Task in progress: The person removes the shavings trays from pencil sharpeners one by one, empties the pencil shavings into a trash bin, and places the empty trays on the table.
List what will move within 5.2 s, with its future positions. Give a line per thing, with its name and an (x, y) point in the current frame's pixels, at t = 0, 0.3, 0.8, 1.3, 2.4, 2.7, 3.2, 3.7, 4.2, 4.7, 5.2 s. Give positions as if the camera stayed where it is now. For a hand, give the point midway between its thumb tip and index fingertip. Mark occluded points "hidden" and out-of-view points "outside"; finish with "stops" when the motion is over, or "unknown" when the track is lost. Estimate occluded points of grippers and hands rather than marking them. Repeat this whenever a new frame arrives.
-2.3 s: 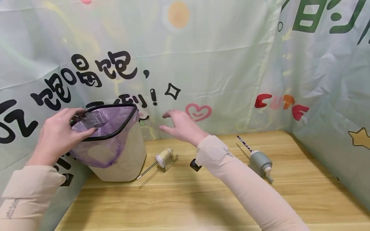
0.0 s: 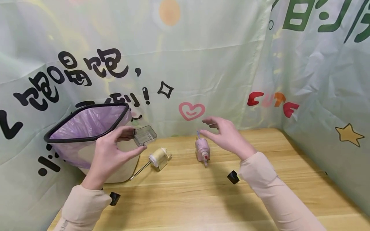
smoky gray transparent shavings tray: (145, 135) (156, 140) (174, 149) (189, 157) (216, 173) (218, 174) (222, 178) (226, 181) (232, 184) (233, 184) (235, 183)
left hand: (143, 139) (153, 144) (173, 153) (188, 160) (215, 177) (217, 178) (222, 182) (226, 185) (231, 188) (232, 188) (234, 188)
right hand: (205, 127) (210, 128) (218, 130) (228, 131) (239, 142) (243, 146) (247, 151) (250, 153) (254, 155) stops

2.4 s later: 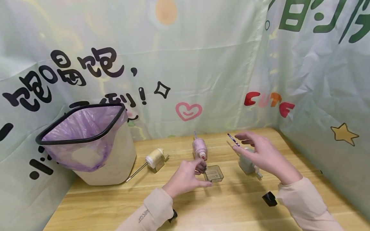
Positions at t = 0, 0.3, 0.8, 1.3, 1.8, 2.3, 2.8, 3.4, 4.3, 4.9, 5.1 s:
smoky gray transparent shavings tray: (213, 174) (216, 174) (220, 178) (224, 181) (230, 184) (232, 184) (234, 183) (236, 184) (229, 187) stops
left hand: (212, 178) (215, 178) (220, 182) (224, 185) (228, 188) (230, 189) (232, 188) (232, 189) (216, 180) (193, 176) (186, 177)
right hand: (236, 142) (240, 146) (244, 151) (247, 153) (251, 155) (251, 155) (252, 155) (252, 156) (240, 153) (224, 148) (220, 146)

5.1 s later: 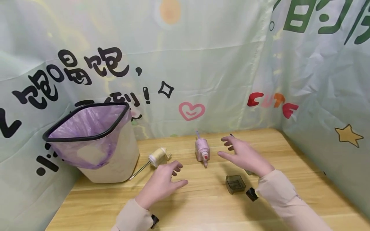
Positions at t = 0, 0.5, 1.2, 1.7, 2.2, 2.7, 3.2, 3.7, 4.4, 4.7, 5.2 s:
brownish transparent shavings tray: hidden hidden hidden hidden hidden hidden hidden hidden (194, 149) (193, 153) (190, 161)
left hand: (189, 176) (167, 181) (148, 188) (147, 190) (147, 191) (146, 191) (147, 191) (151, 187) (162, 177) (166, 176) (171, 174)
right hand: (223, 146) (214, 143) (207, 144) (203, 146) (203, 145) (202, 147) (202, 147) (203, 141) (205, 144) (204, 147) (202, 154)

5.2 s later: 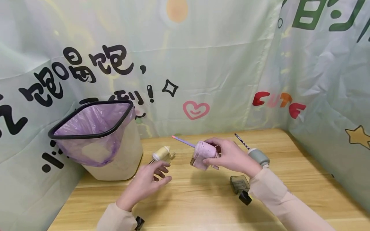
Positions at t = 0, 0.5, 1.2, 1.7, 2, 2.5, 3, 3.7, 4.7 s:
pink pencil sharpener with purple pencil: (204, 155) (201, 160) (196, 167) (192, 169) (190, 170) stops
brownish transparent shavings tray: (194, 161) (189, 167) (186, 176) (185, 180) (184, 182) (184, 180) (183, 180) (181, 179) (180, 177)
left hand: (175, 174) (181, 172) (188, 175) (188, 176) (188, 177) (187, 176) (187, 175) (185, 174) (183, 172)
right hand: (206, 154) (202, 160) (196, 166) (193, 170) (192, 171) (193, 167) stops

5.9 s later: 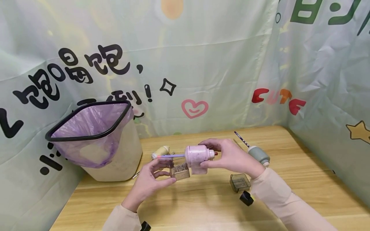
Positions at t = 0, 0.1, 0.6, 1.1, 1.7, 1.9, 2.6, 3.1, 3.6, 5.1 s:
pink pencil sharpener with purple pencil: (197, 158) (198, 157) (203, 150) (210, 147) (214, 149) (216, 149) (219, 148) (220, 149) (220, 148) hidden
brownish transparent shavings tray: (179, 169) (180, 169) (178, 168) (178, 168) (179, 168) (179, 169) (179, 170) (179, 169) (178, 169) (107, 139)
left hand: (177, 170) (177, 170) (175, 169) (175, 170) (175, 169) (175, 170) (177, 171) (176, 171) (174, 170) (101, 142)
right hand: (202, 157) (203, 156) (208, 150) (215, 147) (219, 147) (219, 148) (224, 148) (225, 150) (226, 148) (165, 124)

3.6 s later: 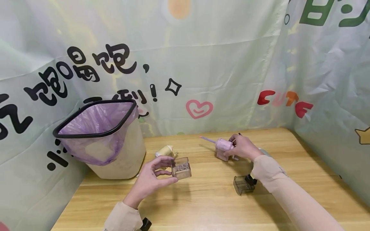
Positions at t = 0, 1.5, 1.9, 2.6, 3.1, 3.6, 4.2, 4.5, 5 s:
brownish transparent shavings tray: (182, 169) (113, 137) (90, 131) (79, 125) (80, 122) (80, 122) (79, 118) (80, 115) (81, 111)
left hand: (178, 170) (107, 140) (81, 133) (73, 128) (73, 125) (75, 125) (75, 119) (76, 116) (80, 111)
right hand: (230, 149) (170, 124) (151, 119) (128, 115) (122, 114) (123, 122) stops

